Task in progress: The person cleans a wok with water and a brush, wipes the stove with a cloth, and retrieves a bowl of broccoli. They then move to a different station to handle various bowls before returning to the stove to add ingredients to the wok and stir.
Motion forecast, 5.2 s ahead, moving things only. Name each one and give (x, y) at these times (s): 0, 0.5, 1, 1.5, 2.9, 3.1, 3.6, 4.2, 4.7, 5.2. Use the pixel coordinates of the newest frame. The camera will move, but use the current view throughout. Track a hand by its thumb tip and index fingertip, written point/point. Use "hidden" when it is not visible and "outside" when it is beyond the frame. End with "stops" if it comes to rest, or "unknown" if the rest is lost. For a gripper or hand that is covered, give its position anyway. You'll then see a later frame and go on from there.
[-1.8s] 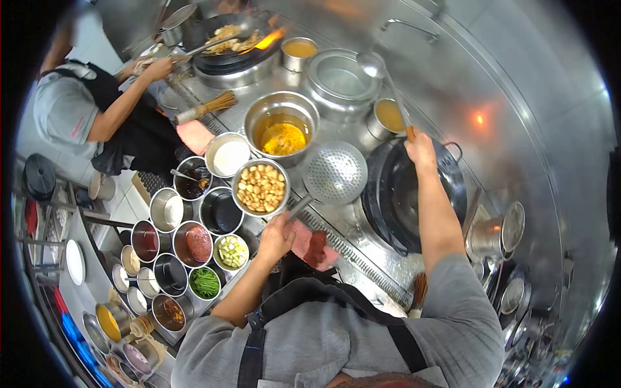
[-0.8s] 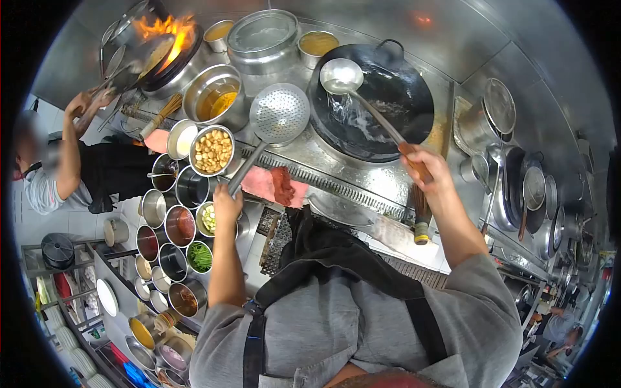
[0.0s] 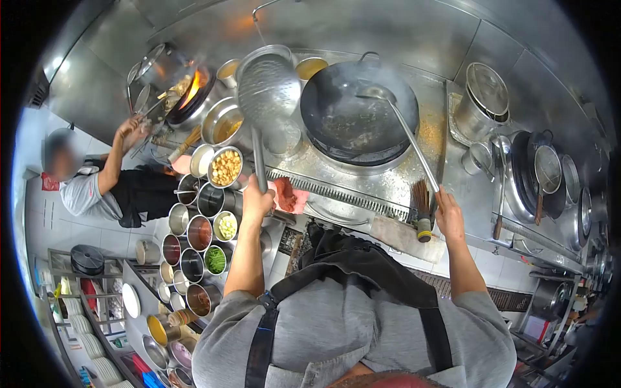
long steel ladle with wooden handle: (405, 130) (413, 118) (381, 119) (301, 60) (416, 108) (422, 135) (367, 133) (439, 155) (428, 146) (436, 147)
perforated steel skimmer: (267, 97) (311, 87) (274, 141) stops
dark red cloth: (284, 194) (284, 194) (284, 194) (284, 194) (279, 212) (274, 212) (320, 160) (314, 162) (291, 138) (311, 143)
large black wok: (359, 110) (359, 110) (359, 110) (359, 110) (359, 110) (359, 110) (359, 110) (354, 121) (348, 107) (368, 106)
left hand: (266, 191)/(259, 177) (286, 176)/(280, 154) (257, 189)/(259, 187) (258, 181)/(256, 174) (284, 211)/(284, 205) (279, 212)/(278, 205) (318, 147)/(318, 148) (322, 162)/(321, 153) (293, 146)/(293, 143) (311, 155)/(302, 137)
right hand: (440, 207)/(439, 187) (444, 194)/(445, 171) (410, 179)/(408, 158) (324, 95)/(330, 83) (433, 147)/(432, 138) (445, 192)/(445, 178) (406, 185)/(396, 164) (474, 224)/(473, 198) (459, 199)/(455, 176) (464, 216)/(465, 192)

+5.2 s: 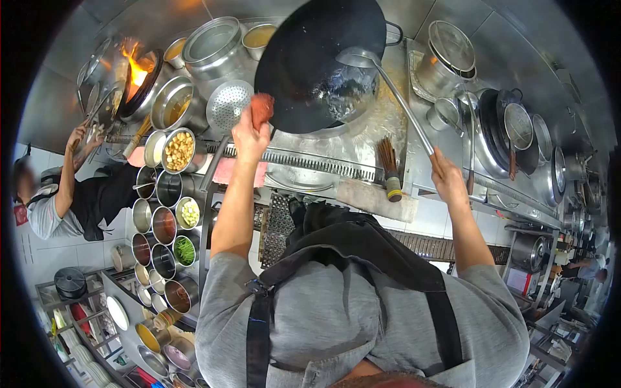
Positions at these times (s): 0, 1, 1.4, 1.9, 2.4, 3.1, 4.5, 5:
long steel ladle with wooden handle: (400, 102) (230, 23) (204, 44) (280, 39) (280, 18) (209, 41) (258, 85) (191, 50)
dark red cloth: (262, 109) (303, 128) (244, 163) (234, 163) stops
left hand: (263, 122)/(251, 103) (292, 116)/(296, 123) (240, 168)/(232, 160) (235, 173)/(217, 162) (263, 262)/(260, 262) (232, 232)/(232, 235) (260, 132)/(258, 131) (192, 63)/(192, 68)
right hand: (437, 172)/(435, 147) (265, 45)/(262, 31) (217, 49)/(218, 49) (316, 58)/(311, 55) (319, 51)/(315, 33) (226, 45)/(226, 46) (381, 151)/(382, 146) (398, 209)/(401, 200)

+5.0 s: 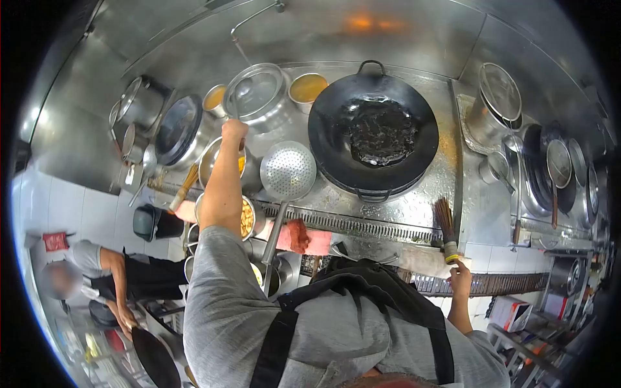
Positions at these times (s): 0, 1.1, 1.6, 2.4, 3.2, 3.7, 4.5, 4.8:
long steel ladle with wooden handle: (239, 112) (247, 104) (297, 52) (272, 160) (287, 165) (291, 169) (281, 215) (268, 238)
bamboo wok brush with yellow band: (447, 231) (448, 228) (469, 187) (462, 116) (455, 149) (460, 116) (443, 202) (379, 232)
left hand: (242, 127)/(242, 131) (236, 106)/(235, 109) (279, 75)/(279, 75) (273, 228)/(260, 209) (284, 235)/(274, 214) (293, 236)/(278, 218) (275, 274)/(268, 251) (265, 292)/(261, 269)
right hand: (454, 270)/(456, 261) (446, 256)/(455, 243) (471, 211)/(471, 204) (466, 130)/(466, 125) (461, 163)/(460, 154) (462, 121)/(460, 119) (443, 217)/(445, 210) (389, 240)/(386, 228)

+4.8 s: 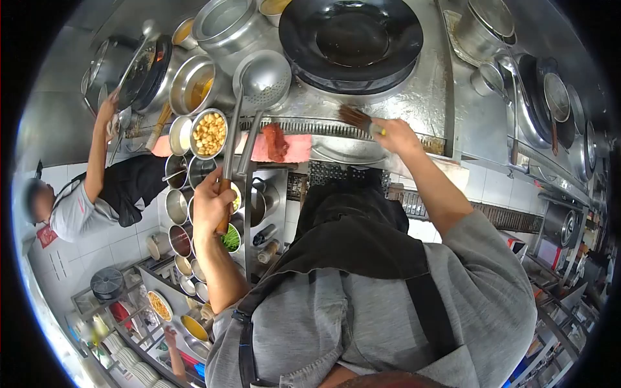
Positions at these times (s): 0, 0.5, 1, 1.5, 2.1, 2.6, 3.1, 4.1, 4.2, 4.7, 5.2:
long steel ladle with wooden handle: (233, 131) (264, 159) (413, 108) (454, 134) hidden hidden hidden hidden hidden hidden (452, 134)
bamboo wok brush with yellow band: (362, 121) (435, 147) (452, 141) (433, 144) stops
steel broccoli bowl: hidden hidden hidden hidden (370, 381) (370, 381) (370, 381) (370, 381) (370, 381) (361, 373) (264, 201)
left hand: (233, 195)/(228, 170) (221, 239)/(226, 206) (388, 156)/(393, 130) (460, 186)/(457, 158) (269, 300)/(256, 296) (371, 375)/(368, 369) outside outside outside (375, 379)/(372, 379) (248, 236)/(242, 231)
right hand: (375, 134)/(371, 122) (447, 152)/(445, 143) (452, 159)/(456, 147) (466, 166)/(458, 166) (363, 231)/(358, 223) (301, 296)/(296, 292) (301, 302)/(296, 297) (311, 279)/(310, 273) (316, 276)/(315, 270) (311, 261)/(310, 256) (395, 200)/(393, 195)

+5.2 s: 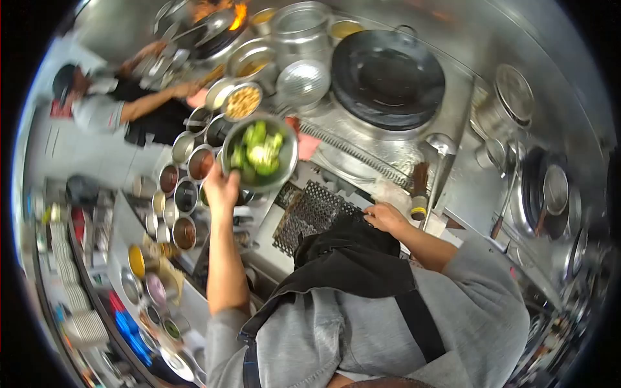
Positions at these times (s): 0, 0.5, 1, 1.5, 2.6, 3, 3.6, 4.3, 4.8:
steel broccoli bowl: (260, 153) (340, 18) (263, 276) outside outside outside outside outside hidden
left hand: (234, 170)/(232, 166) (330, 30)/(329, 23) (257, 293)/(255, 295) outside outside outside (368, 382)/(372, 381) outside (463, 375)/(464, 374)
right hand: (366, 217)/(366, 213) (395, 235)/(393, 230) (342, 241)/(340, 235) (260, 296)/(259, 291) (296, 279)/(295, 277) (305, 285)/(307, 280) (343, 280)/(342, 277) (410, 277)/(410, 274) (430, 354)/(426, 352)

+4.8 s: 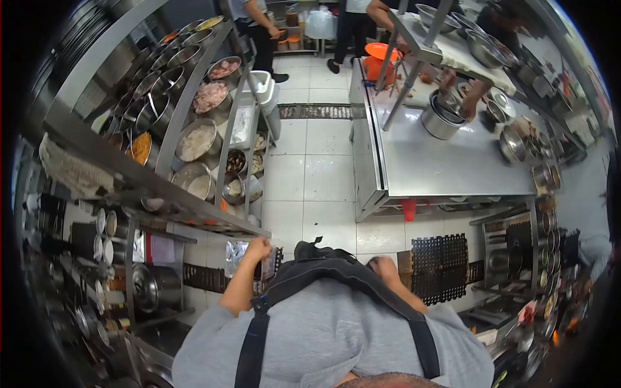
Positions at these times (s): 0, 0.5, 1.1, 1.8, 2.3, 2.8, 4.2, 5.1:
left hand: (270, 247)/(267, 247) (277, 237)/(276, 236) (281, 202)/(280, 201) (215, 63)/(206, 64) (201, 66)/(197, 65) (206, 65)/(198, 62) stops
right hand: (371, 263)/(374, 262) (371, 260)/(374, 259) (363, 266)/(366, 270) (352, 185)/(353, 183) (370, 153)/(371, 147) (402, 30)/(401, 22) (408, 24)/(408, 27) (405, 25)/(405, 28)

